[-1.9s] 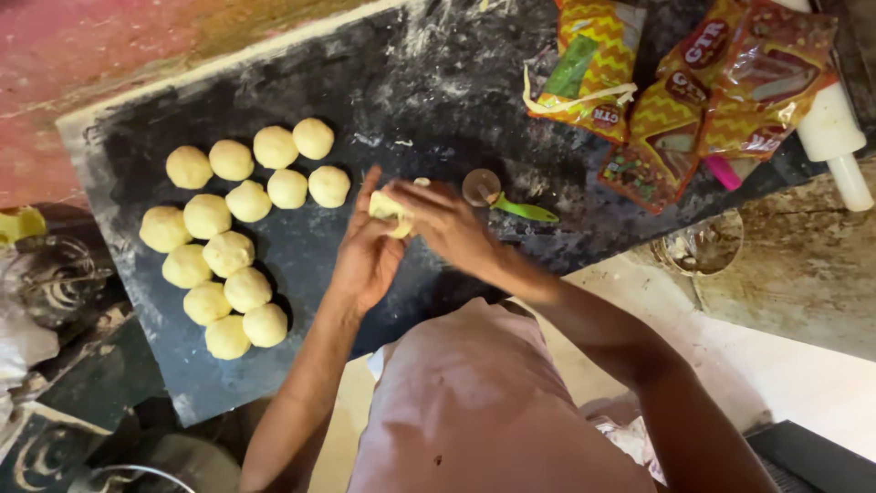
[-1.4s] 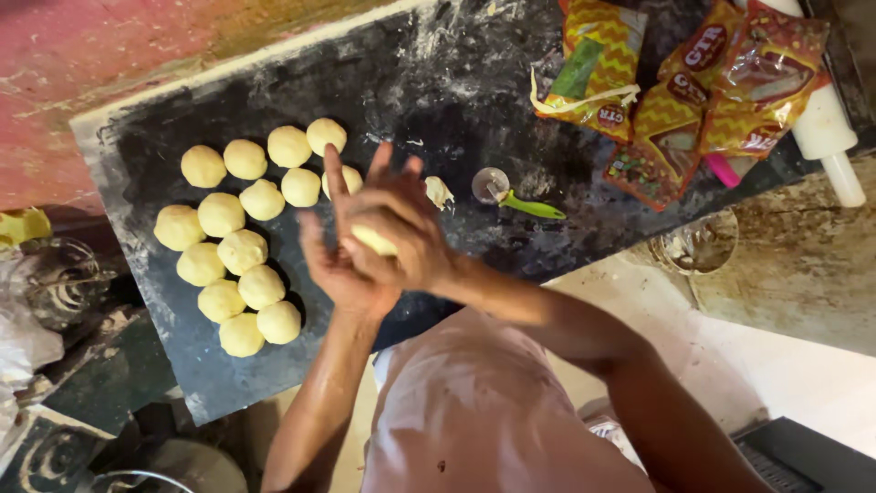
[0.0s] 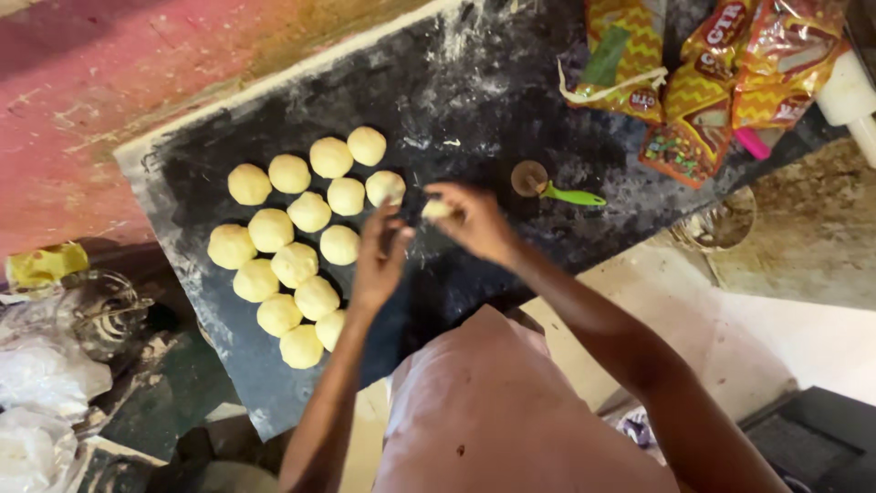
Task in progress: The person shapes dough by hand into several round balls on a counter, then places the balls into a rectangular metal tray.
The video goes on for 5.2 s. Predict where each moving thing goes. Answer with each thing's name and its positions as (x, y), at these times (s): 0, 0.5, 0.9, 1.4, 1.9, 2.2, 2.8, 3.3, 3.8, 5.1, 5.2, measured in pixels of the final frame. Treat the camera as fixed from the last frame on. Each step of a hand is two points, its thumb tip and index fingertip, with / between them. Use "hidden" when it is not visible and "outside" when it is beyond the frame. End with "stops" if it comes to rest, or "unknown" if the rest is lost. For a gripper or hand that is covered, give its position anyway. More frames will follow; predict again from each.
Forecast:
round dough ball: (339, 245) (339, 245) (339, 245) (339, 245) (339, 245) (339, 245) (339, 245) (371, 239) (252, 182) (272, 167) (277, 167)
round dough ball: (385, 189) (385, 189) (385, 189) (385, 189) (385, 189) (385, 189) (385, 189) (406, 189) (300, 142) (294, 146) (302, 157)
round dough ball: (289, 173) (289, 173) (289, 173) (289, 173) (289, 173) (337, 156) (315, 170) stops
small dough scrap: (437, 210) (374, 249) (249, 220) (328, 216) (225, 169) hidden hidden hidden hidden hidden hidden
left hand: (398, 224)/(398, 213) (366, 242)/(359, 232) (241, 223)/(234, 220) (305, 232)/(303, 220) (228, 173)/(222, 162) (315, 154)/(293, 138) (302, 160)/(265, 132) (378, 252)/(372, 214) (258, 171)/(248, 169) (253, 155)/(243, 140) (269, 164)/(258, 142)
right hand: (435, 207)/(434, 188) (386, 251)/(389, 248) (340, 211)/(354, 185) (320, 233)/(306, 198) (322, 171)/(315, 135) (343, 177)/(334, 142) (358, 115)/(351, 88) (401, 202)/(395, 170) (291, 154)/(287, 127) (283, 159)/(274, 121) (294, 139)/(287, 123)

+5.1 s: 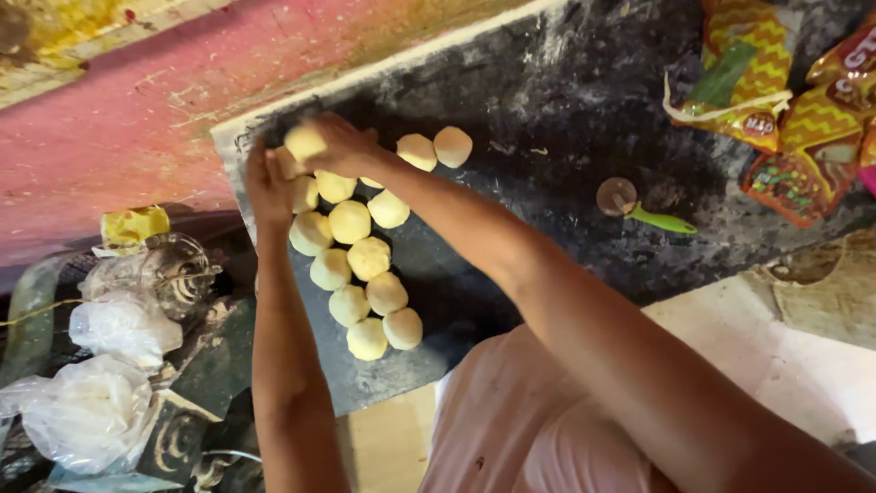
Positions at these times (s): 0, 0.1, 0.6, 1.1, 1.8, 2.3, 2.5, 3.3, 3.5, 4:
round dough ball: (389, 208) (389, 208) (316, 161) (251, 119) (268, 121) stops
round dough ball: hidden hidden (414, 194) (329, 110) (296, 104) stops
round dough ball: (416, 152) (416, 152) (416, 152) (416, 152) (373, 145) (240, 188) (263, 196) stops
round dough ball: (453, 147) (453, 147) (453, 147) (453, 147) (410, 136) (218, 150) (250, 157) stops
thin dough strip: (720, 111) (720, 111) (720, 111) (720, 111) (720, 111) (720, 111) (720, 111) (720, 111) (720, 111) (680, 62)
left hand: (265, 151)/(254, 135) (280, 160)/(270, 137) (362, 159)/(343, 118) (275, 134)/(237, 103) (399, 160)/(397, 121) (246, 198)/(201, 188) (256, 200)/(219, 182) (451, 222)/(445, 185) (487, 233)/(479, 205) (448, 310)/(441, 291)
right hand: (294, 155)/(285, 117) (305, 135)/(298, 119) (409, 211)/(403, 170) (318, 112)/(327, 72) (414, 159)/(404, 119) (235, 174)/(194, 132) (269, 156)/(248, 124) (528, 212)/(519, 195) (537, 189)/(528, 173) (641, 81)/(636, 73)

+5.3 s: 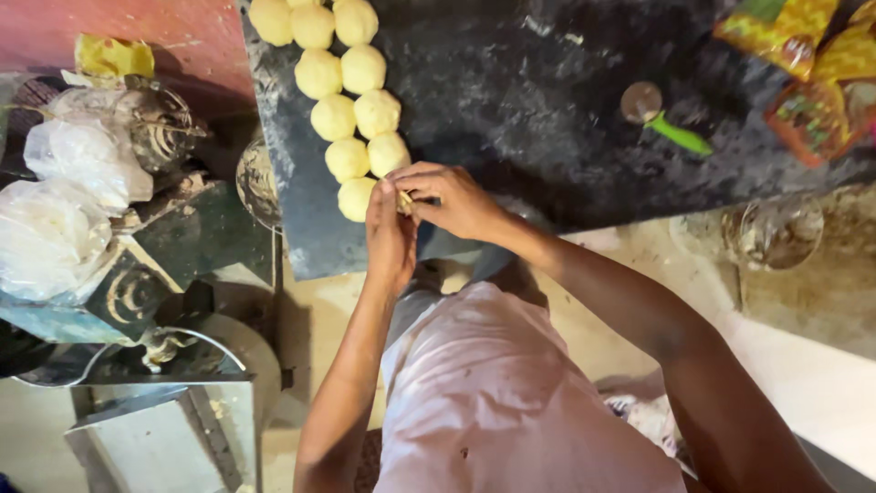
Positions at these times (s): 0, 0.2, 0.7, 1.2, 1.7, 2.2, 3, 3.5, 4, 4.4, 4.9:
thin dough strip: (404, 201) (377, 207) (284, 208) (305, 209) (287, 231) (286, 242) (266, 195) (247, 166) (253, 116) (200, 62) hidden
left hand: (383, 188)/(402, 174) (369, 193)/(390, 201) (264, 183)/(292, 186) (312, 197)/(322, 195) (298, 223)/(295, 210) (302, 232)/(300, 217) (286, 186)/(279, 172) (254, 166)/(246, 154) (287, 124)/(288, 116) (223, 65)/(214, 66) (291, 48)/(290, 49)
right hand: (417, 206)/(397, 190) (385, 204)/(383, 194) (368, 179)/(381, 140) (326, 208)/(327, 194) (341, 186)/(330, 182) (335, 204)/(326, 171) (328, 182)/(331, 181) (299, 149)/(307, 117) (294, 111)/(282, 98) (352, 55)/(353, 54) (332, 47)/outside

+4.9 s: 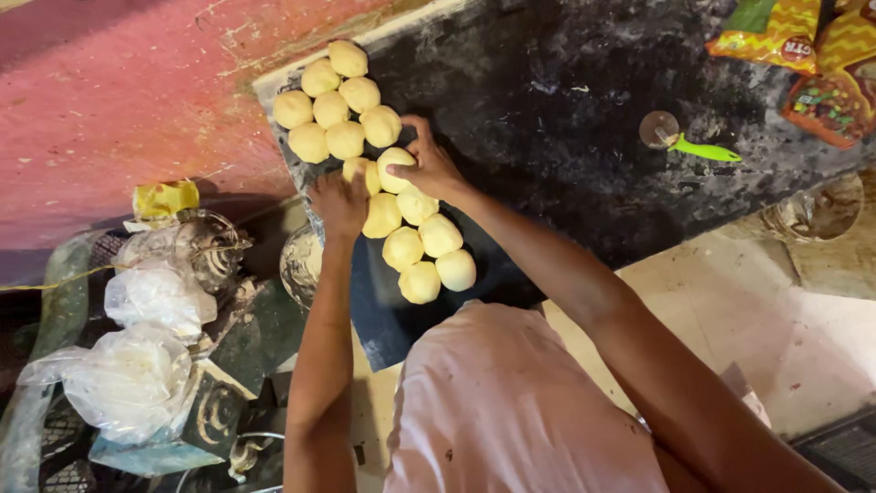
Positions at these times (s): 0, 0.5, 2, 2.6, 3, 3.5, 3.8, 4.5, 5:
yellow zigzag packet with green window: (769, 30) (769, 30) (769, 30) (769, 30) (769, 30) (769, 30) outside (787, 18) (714, 38)
left hand: (350, 174)/(347, 173) (370, 174)/(338, 161) (392, 273)/(356, 260) (472, 253)/(451, 215) (476, 247)/(467, 220) (604, 201)/(591, 165) (662, 179)/(657, 141) (624, 185)/(603, 152) (622, 185)/(594, 158)
right hand: (393, 172)/(404, 122) (384, 169)/(379, 148) (377, 146)/(382, 132) (523, 179)/(518, 171) (675, 143)/(672, 135) (765, 68)/(781, 35) (789, 10)/outside (694, 56)/outside (679, 58)/(694, 52)

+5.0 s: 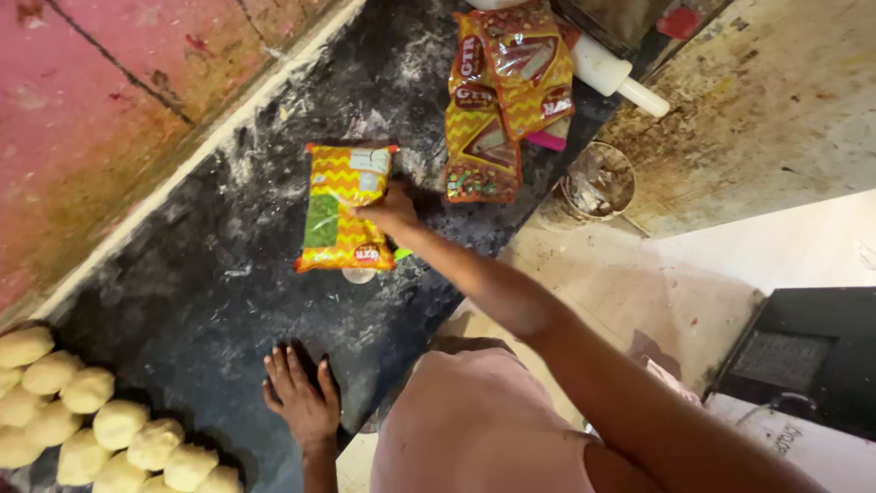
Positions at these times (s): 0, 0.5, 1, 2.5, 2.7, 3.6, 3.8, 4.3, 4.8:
yellow zigzag packet with green window: (346, 207) (453, 102) (533, 38) (447, 84) (447, 84) hidden hidden hidden hidden
left hand: (323, 364)/(287, 349) (328, 358)/(295, 341) (328, 355)/(297, 338) (223, 449)/(145, 456) (219, 477)/(140, 483) outside outside outside outside
right hand: (354, 211)/(381, 190) (470, 103)/(471, 83) (540, 88)/(556, 76) (363, 306)/(355, 281) (249, 439)/(246, 389) outside outside outside outside

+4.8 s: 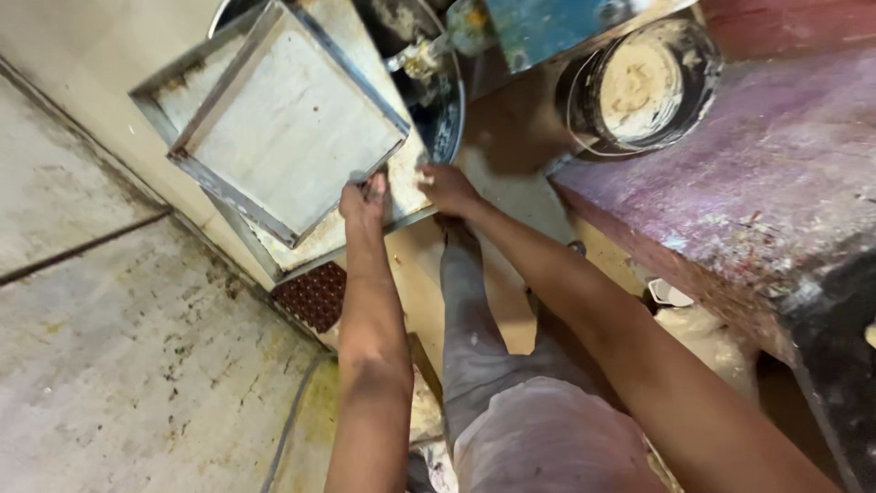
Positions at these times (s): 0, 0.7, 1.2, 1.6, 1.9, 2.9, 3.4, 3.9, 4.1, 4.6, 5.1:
shallow silver metal tray: (289, 123) (173, 150) (324, 158) (338, 161) stops
stained rectangular metal tray: (349, 62) (366, 115) (653, 263) (655, 312) (800, 335) outside stops
white plastic bag: (714, 29) (714, 29) (714, 29) (714, 29) (714, 29) (714, 29) outside outside outside outside outside
left hand: (344, 163)/(363, 165) (248, 239)/(258, 223) (360, 215)/(360, 214) (402, 340)/(337, 313) unknown
right hand: (410, 183)/(411, 165) (443, 156)/(460, 141) (752, 357)/(817, 343) outside outside outside outside outside outside outside outside

